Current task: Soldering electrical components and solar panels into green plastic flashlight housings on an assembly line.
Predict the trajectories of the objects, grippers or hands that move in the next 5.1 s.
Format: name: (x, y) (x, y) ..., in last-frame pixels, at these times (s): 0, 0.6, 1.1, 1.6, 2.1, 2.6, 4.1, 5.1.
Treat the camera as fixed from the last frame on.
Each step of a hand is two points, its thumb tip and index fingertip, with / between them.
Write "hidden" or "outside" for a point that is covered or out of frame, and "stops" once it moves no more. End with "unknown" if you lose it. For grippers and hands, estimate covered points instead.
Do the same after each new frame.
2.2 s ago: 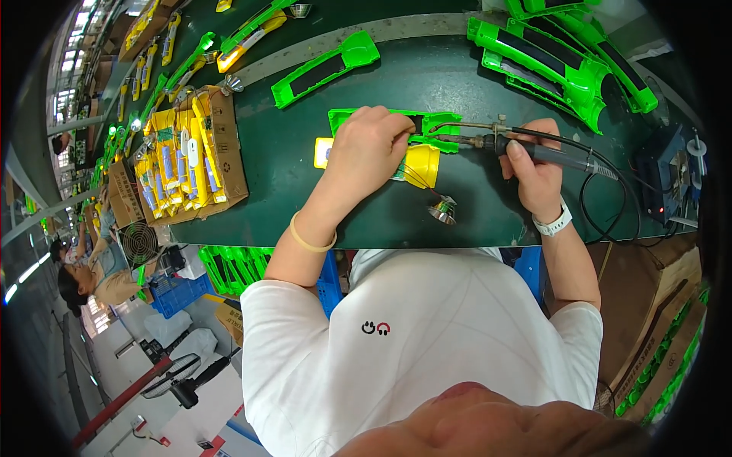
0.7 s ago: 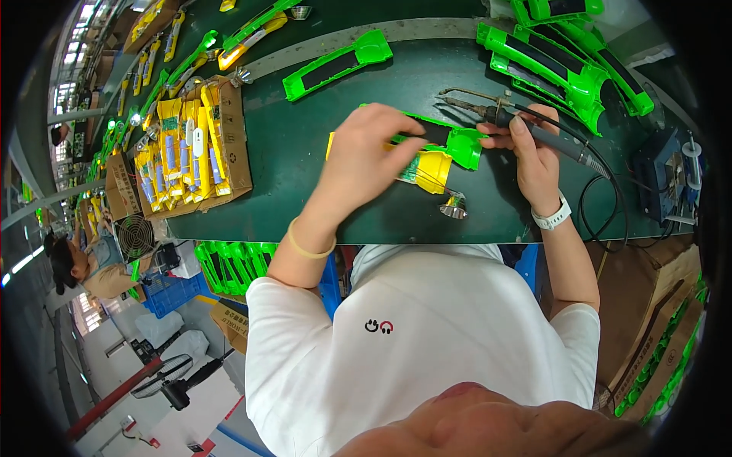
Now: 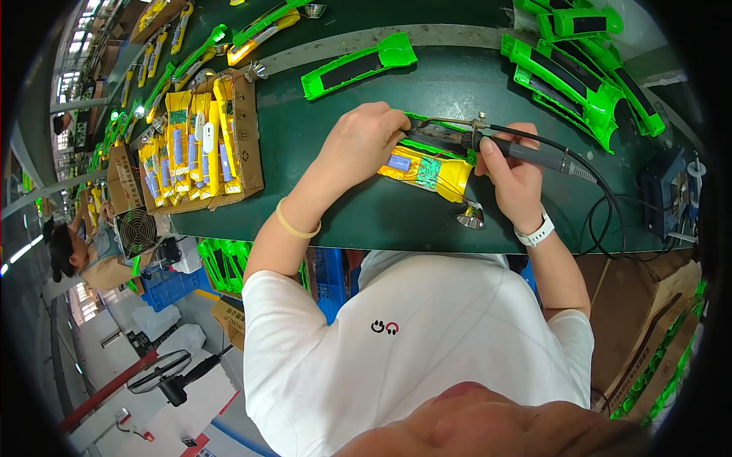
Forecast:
soldering iron: (520, 152) (503, 153) (632, 151) (626, 133) (626, 144) (676, 230) (546, 142) (521, 177)
green housing with solar panel: (429, 137) (426, 138) (462, 145) (467, 148) (454, 153) (458, 109) (318, 4) (318, 4)
yellow housing with battery and circuit board: (412, 169) (412, 169) (412, 169) (412, 169) (412, 169) (427, 136) (313, 19) (313, 19)
green housing with solar panel: (557, 101) (557, 101) (557, 101) (557, 101) (559, 105) (601, 167) (410, 118) (415, 120)
green housing with solar panel: (555, 71) (555, 71) (555, 71) (554, 72) (532, 110) stops
left hand: (397, 134)/(399, 131) (394, 138)/(395, 133) (390, 136)/(393, 133) (389, 135)/(392, 130) (404, 121)/(408, 110) (391, 140)/(383, 112) (382, 169)/(386, 136) (412, 163)/(409, 157)
right hand: (481, 148)/(497, 133) (468, 152)/(485, 140) (642, 166)/(636, 153) (613, 111)/(613, 94) (627, 150)/(631, 135) (676, 200)/(677, 191) (550, 147)/(547, 127) (493, 175)/(509, 161)

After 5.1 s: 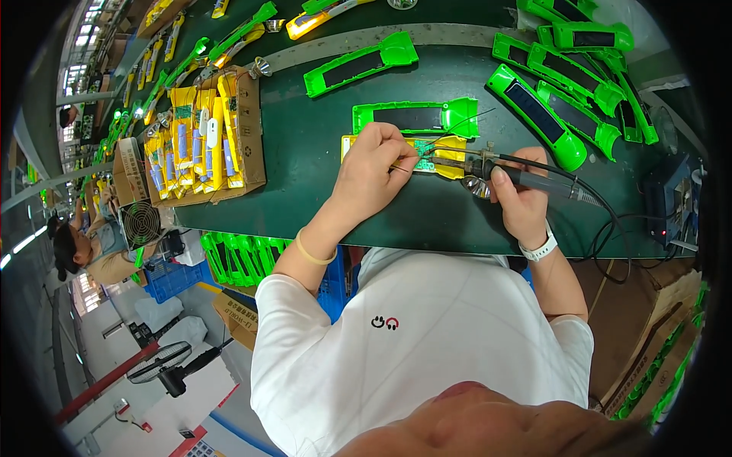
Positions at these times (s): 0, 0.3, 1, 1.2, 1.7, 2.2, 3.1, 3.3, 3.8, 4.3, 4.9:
soldering iron: (520, 178) (526, 175) (529, 176) (530, 176) (532, 177) (522, 173) (560, 157) (565, 163) (536, 140) (554, 124) (550, 163)
green housing with solar panel: (414, 118) (414, 118) (414, 118) (414, 118) (414, 118) (414, 118) (414, 118) (414, 118) (420, 129) (420, 128) (449, 150)
yellow housing with battery and circuit board: (412, 154) (412, 154) (412, 154) (412, 154) (412, 154) (412, 154) (412, 154) (412, 154) (412, 154) (412, 154) (416, 174)
left hand: (411, 161)/(409, 155) (411, 161)/(409, 155) (393, 170)/(409, 156) (399, 176)/(422, 155) (408, 171)/(413, 163) (405, 171)/(410, 164) (443, 146)/(440, 137) (435, 128)/(432, 124) (431, 136)/(431, 131) (430, 133)/(429, 128) (459, 161)/(457, 160)
right hand: (492, 175)/(509, 162) (501, 172)/(518, 159) (513, 170)/(526, 160) (515, 169)/(527, 159) (512, 170)/(525, 162) (499, 171)/(513, 161) (580, 162)/(575, 151) (574, 163)/(572, 155) (516, 138)/(529, 128) (540, 122)/(549, 114) (540, 154)/(542, 142)

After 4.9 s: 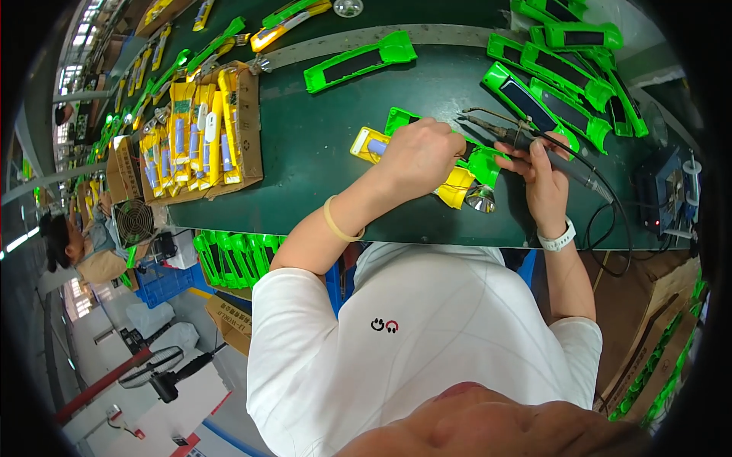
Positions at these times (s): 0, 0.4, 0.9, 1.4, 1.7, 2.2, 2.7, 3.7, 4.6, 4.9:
soldering iron: (543, 154) (540, 160) (511, 160) (491, 158) (486, 157) (581, 186) (595, 184) (554, 155) (550, 155) (561, 154)
green housing with solar panel: (446, 143) (459, 145) (439, 134) (428, 133) (431, 133) (447, 142) (453, 144) outside outside outside
yellow housing with battery and circuit board: (414, 167) (424, 175) (414, 169) (414, 169) (414, 169) (414, 169) (414, 169) outside (338, 6) (338, 6)
green housing with solar panel: (528, 106) (528, 106) (528, 106) (528, 106) (528, 106) (528, 106) (528, 106) (484, 96) (467, 127) (428, 119)
yellow housing with battery and circuit board: hidden hidden hidden hidden hidden hidden hidden hidden (443, 153) (419, 152)
left hand: (455, 155)/(453, 154) (434, 156)/(436, 148) (400, 129)/(399, 121) (393, 135)/(398, 132) (395, 135)/(398, 130) (393, 133)/(396, 132) (393, 135)/(396, 130) (363, 9)/outside (399, 165)/(418, 124) (391, 163)/(398, 130)
right hand: (534, 145)/(535, 135) (533, 155)/(535, 148) (493, 156)/(508, 145) (470, 156)/(487, 150) (464, 156)/(482, 149) (583, 186)/(587, 176) (599, 192)/(603, 178) (557, 164)/(559, 149) (552, 160)/(547, 148) (563, 156)/(561, 143)

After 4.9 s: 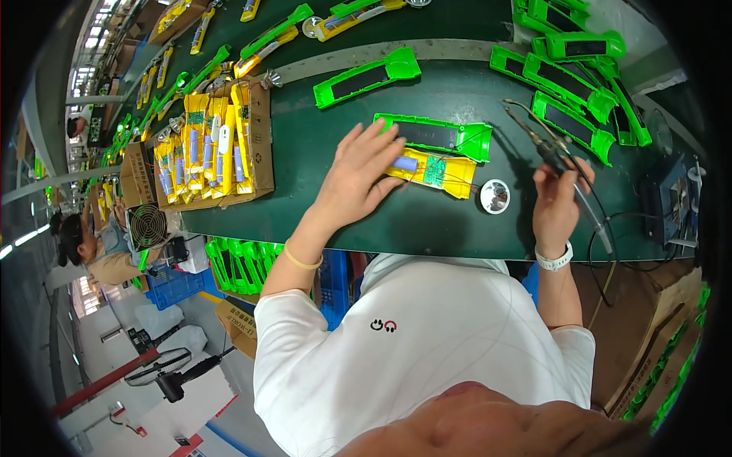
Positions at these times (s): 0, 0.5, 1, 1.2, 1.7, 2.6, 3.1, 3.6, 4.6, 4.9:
soldering iron: (563, 169) (542, 185) (525, 199) (519, 197) (530, 197) (531, 201) (525, 202) (525, 203) (583, 195) (584, 163)
left hand: (397, 178)/(404, 146) (413, 194)/(421, 183) (417, 179)/(419, 170) (417, 179)/(418, 173) (417, 176)/(417, 173) (414, 188)/(423, 181) (407, 191)/(424, 180) (408, 191)/(425, 180) (412, 188)/(424, 176) (450, 143)/(446, 134)
right hand: (565, 171)/(563, 157) (531, 178)/(541, 173) (504, 194)/(521, 187) (500, 194)/(517, 187) (514, 192)/(530, 184) (514, 194)/(528, 190) (501, 198)/(519, 191) (499, 199)/(517, 190) (586, 182)/(583, 180) (582, 153)/(579, 149)

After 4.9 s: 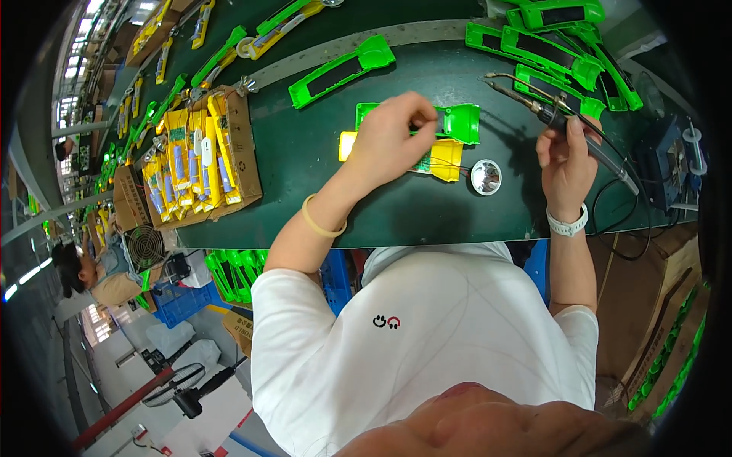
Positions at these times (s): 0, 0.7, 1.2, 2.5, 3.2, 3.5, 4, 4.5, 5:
soldering iron: (575, 131) (554, 153) (537, 162) (536, 141) (498, 150) (487, 150) (504, 152) (608, 142) (563, 144)
green housing with solar panel: (417, 121) (426, 130) (432, 130) (439, 141) (418, 135) (421, 137) (425, 139) (432, 143) (434, 144)
yellow housing with battery and circuit board: (404, 154) (393, 158) (397, 157) (405, 167) stops
green housing with solar panel: (558, 91) (558, 91) (558, 91) (558, 91) (558, 91) (558, 91) (558, 91) (536, 90) (475, 104)
left hand: (433, 126)/(428, 117) (430, 145)/(435, 138) (430, 149)/(436, 143) (438, 153)/(434, 146) (386, 135)/(389, 131) (386, 137)/(390, 134) (385, 137)/(390, 133) (381, 139)/(384, 135) (396, 127)/(397, 115)
right hand: (571, 121)/(568, 118) (547, 146)/(552, 141) (510, 160)/(524, 151) (524, 132)/(529, 130) (477, 143)/(491, 139) (467, 147)/(483, 140) (487, 149)/(501, 143) (623, 152)/(612, 130) (579, 151)/(562, 129)

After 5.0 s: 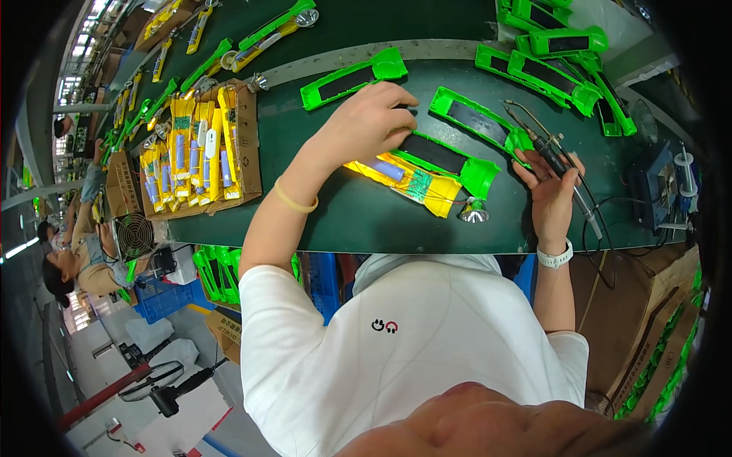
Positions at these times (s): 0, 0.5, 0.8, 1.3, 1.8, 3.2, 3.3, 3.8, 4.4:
soldering iron: (560, 166) (560, 164) (557, 171) (551, 167) (517, 160) (520, 204) (519, 205) (523, 203) (516, 206)
green housing with solar panel: (439, 157) (404, 46) outside outside hidden hidden hidden hidden hidden
yellow housing with battery and circuit board: (405, 179) (392, 65) (315, 30) stops
green housing with solar panel: (480, 122) (487, 118) (482, 119) (477, 122) (426, 143) stops
yellow housing with battery and circuit board: hidden outside outside outside (409, 174) stops
left hand: (404, 137)/(407, 126) (376, 76)/(362, 48) outside (357, 8)/outside (376, 186)/(377, 155) (410, 182)/(411, 177) (410, 182)/(411, 177) (396, 196)/(401, 185) (404, 192)/(416, 186)
right hand: (575, 173)/(560, 151) (576, 174)/(561, 154) (571, 182)/(558, 160) (566, 176)/(552, 160) (531, 158)/(515, 145) (499, 201)/(513, 191) (501, 202)/(515, 191) (508, 198)/(519, 190) (495, 204)/(510, 195)

